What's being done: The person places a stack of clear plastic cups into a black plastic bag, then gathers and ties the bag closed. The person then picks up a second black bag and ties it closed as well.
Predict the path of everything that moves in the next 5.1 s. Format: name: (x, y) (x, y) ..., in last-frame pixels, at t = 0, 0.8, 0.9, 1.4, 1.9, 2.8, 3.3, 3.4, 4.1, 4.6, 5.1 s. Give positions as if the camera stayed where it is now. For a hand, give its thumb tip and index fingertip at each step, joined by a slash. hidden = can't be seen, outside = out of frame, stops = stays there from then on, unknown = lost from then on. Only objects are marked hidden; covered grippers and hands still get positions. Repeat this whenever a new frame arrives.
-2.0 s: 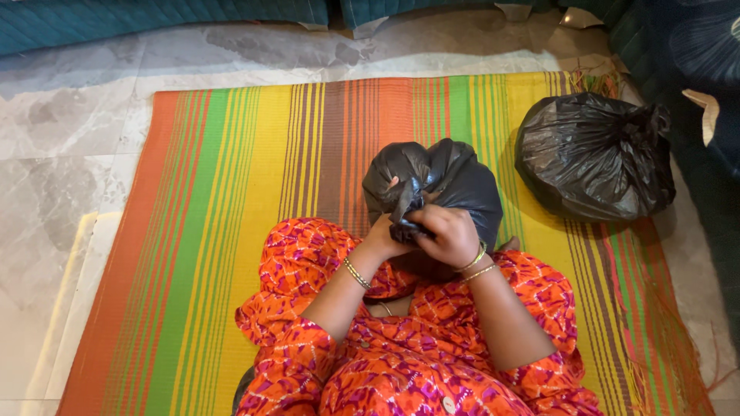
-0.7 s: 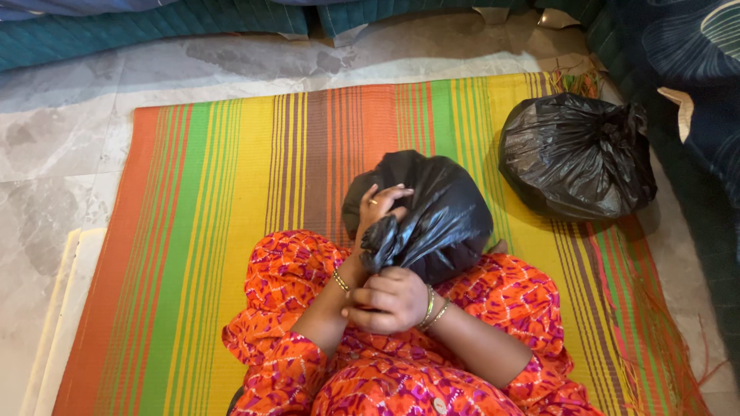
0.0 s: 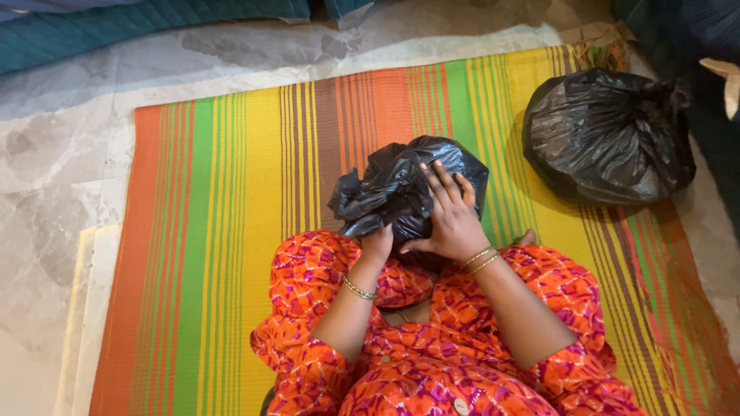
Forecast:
smaller black plastic bag: (416, 196) (417, 195) (420, 193) (417, 200) (428, 203) (428, 202) (424, 200) (423, 200) (398, 196) (423, 207) (405, 202)
left hand: (392, 212)/(389, 197) (465, 259)/(454, 227) (469, 260)/(457, 223) (407, 221)/(412, 179) (424, 234)/(428, 202) (425, 241)/(409, 201) (420, 218)/(424, 200) (421, 215)/(421, 200) (386, 203)/(392, 189) (438, 259)/(440, 235) (397, 210)/(389, 193)
right hand: (406, 253)/(423, 179) (424, 231)/(432, 194) (428, 226)/(438, 191) (408, 237)/(410, 205) (410, 248)/(408, 212) (410, 262)/(394, 211) (396, 269)/(382, 222) (391, 266)/(379, 220) (434, 227)/(429, 214) (414, 248)/(408, 239) (403, 271)/(404, 266)

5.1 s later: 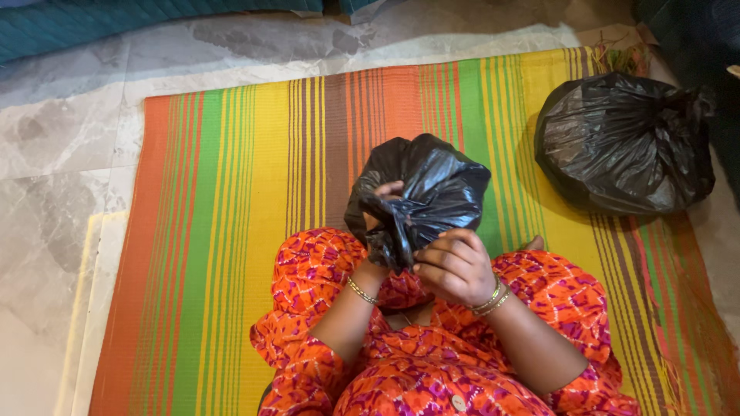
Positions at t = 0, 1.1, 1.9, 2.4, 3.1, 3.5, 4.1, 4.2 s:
smaller black plastic bag: (419, 196) (387, 153) (528, 238) (472, 250) (455, 238) (448, 188) (452, 192) (444, 179)
left hand: (410, 203)/(402, 185) (395, 137)/(394, 109) (402, 146)/(405, 157) (431, 158)/(442, 138) (460, 140)/(462, 142) (450, 143)/(452, 142) (425, 175)/(429, 166) (418, 168)/(426, 163)
right hand: (414, 268)/(416, 264) (432, 182)/(427, 187) (447, 183)/(441, 157) (478, 165)/(477, 151) (499, 163)/(498, 151) (496, 157)/(498, 148) (451, 172)/(454, 167) (448, 176)/(449, 171)

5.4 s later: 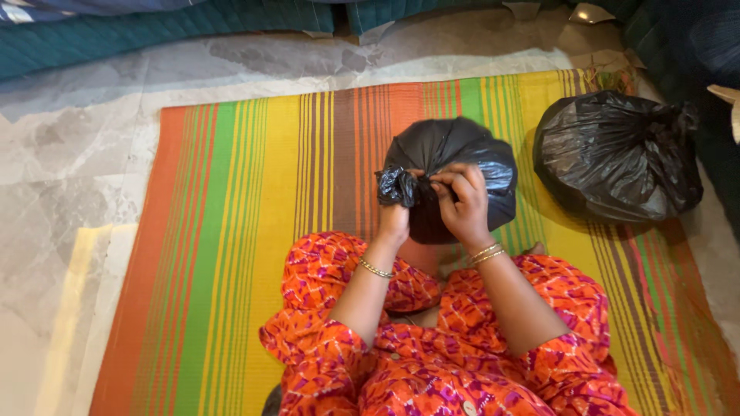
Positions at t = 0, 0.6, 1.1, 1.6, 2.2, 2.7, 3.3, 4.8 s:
smaller black plastic bag: (449, 179) (426, 160) (427, 156) (423, 158) (420, 158) (416, 157) (412, 155) (427, 159)
left hand: (410, 182)/(416, 176) (419, 184)/(424, 176) (417, 193)/(417, 179) (401, 194)/(403, 185) (410, 199)/(405, 188) (408, 196)/(414, 196) (408, 189)/(413, 187) (426, 187)/(421, 185)
right hand: (437, 184)/(438, 179) (432, 177)/(434, 169) (422, 192)/(425, 183) (417, 185)/(430, 172) (424, 188)/(428, 177) (427, 187)/(430, 181) (421, 182)/(430, 166) (442, 166)/(451, 158)

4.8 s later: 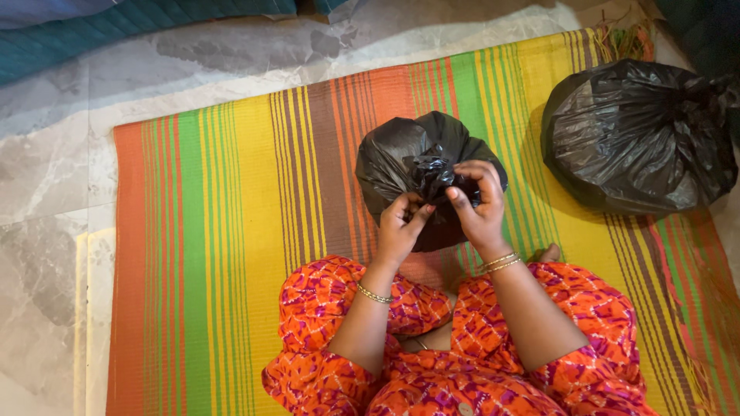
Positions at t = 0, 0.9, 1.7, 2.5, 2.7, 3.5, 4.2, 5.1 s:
smaller black plastic bag: (430, 177) (442, 181) (442, 174) (445, 188) (444, 183) (453, 192) (446, 177) (423, 174)
left hand: (431, 206)/(426, 202) (432, 208)/(424, 203) (399, 194)/(394, 191) (453, 237)/(441, 210) (410, 219)/(413, 202) (458, 243)/(451, 193) (432, 207)/(423, 193) (401, 202)/(412, 199)
right hand: (450, 188)/(460, 179) (497, 165)/(497, 172) (487, 176)/(486, 174) (468, 183)/(467, 173) (521, 167)/(522, 162) (417, 246)/(418, 240) (454, 194)/(457, 188) (443, 205)/(441, 187)

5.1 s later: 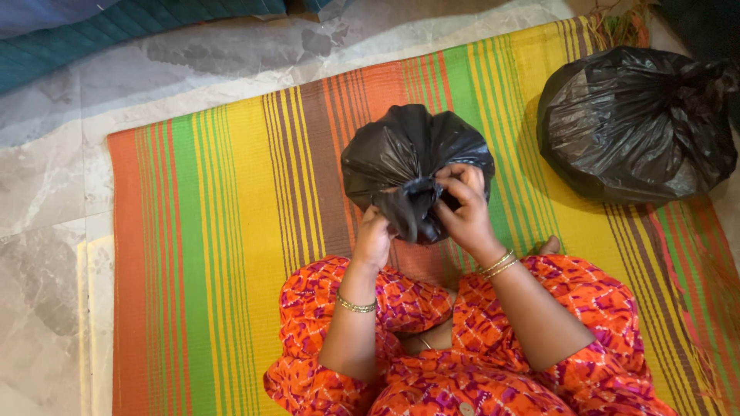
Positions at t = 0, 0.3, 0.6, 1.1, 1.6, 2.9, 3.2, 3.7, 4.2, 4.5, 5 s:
smaller black plastic bag: (417, 171) (421, 179) (427, 180) (413, 169) (418, 169) (387, 184) (387, 185) (391, 192) (389, 190) stops
larger knotted black plastic bag: (636, 126) (636, 126) (636, 126) (636, 126) (647, 136) (556, 146) stops
left hand: (396, 201)/(408, 197) (401, 205)/(411, 198) (411, 216)/(415, 203) (390, 198)/(391, 185) (394, 190)/(388, 181) (394, 195)/(387, 183) (389, 200)/(388, 186) (399, 201)/(393, 191) (381, 191)/(372, 187) (400, 192)/(396, 189) (426, 208)/(419, 222)
right hand: (439, 202)/(436, 184) (441, 207)/(428, 192) (439, 213)/(427, 191) (537, 175)/(585, 146) (534, 180)/(535, 176) (421, 230)/(404, 192) (419, 231)/(407, 193) (410, 236)/(416, 189) (437, 206)/(434, 192) (439, 190)/(433, 184) (416, 226)/(422, 184)

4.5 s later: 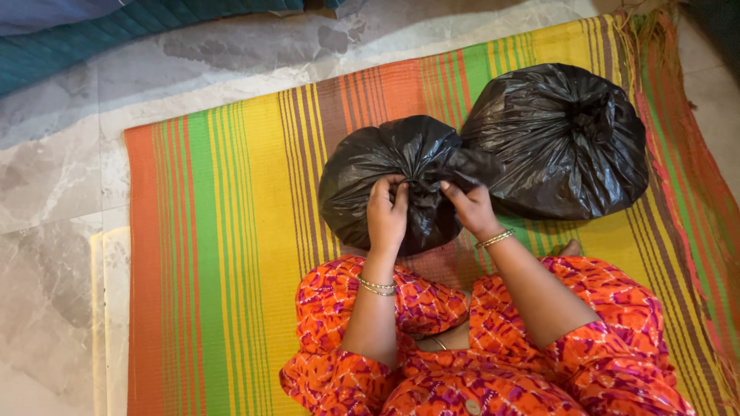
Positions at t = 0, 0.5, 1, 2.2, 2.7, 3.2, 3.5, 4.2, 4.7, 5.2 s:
smaller black plastic bag: (393, 183) (387, 182) (401, 189) (411, 184) (408, 190) (409, 193) (409, 189) (425, 213) (419, 213) (400, 179)
left hand: (403, 186)/(400, 184) (427, 199)/(421, 214) (488, 248)/(475, 219) (402, 227)/(383, 198) (401, 214)/(406, 187) (399, 212)/(400, 183) (420, 218)/(411, 184) (418, 227)/(412, 201) (394, 194)/(370, 167) (301, 166)/(290, 154)
right hand: (441, 185)/(436, 180) (419, 220)/(425, 180) (446, 208)/(445, 182) (439, 202)/(454, 141) (459, 175)/(449, 171) (434, 208)/(431, 183) (441, 193)/(435, 179) (420, 235)/(403, 208) (438, 253)/(434, 200) (461, 247)/(515, 173)

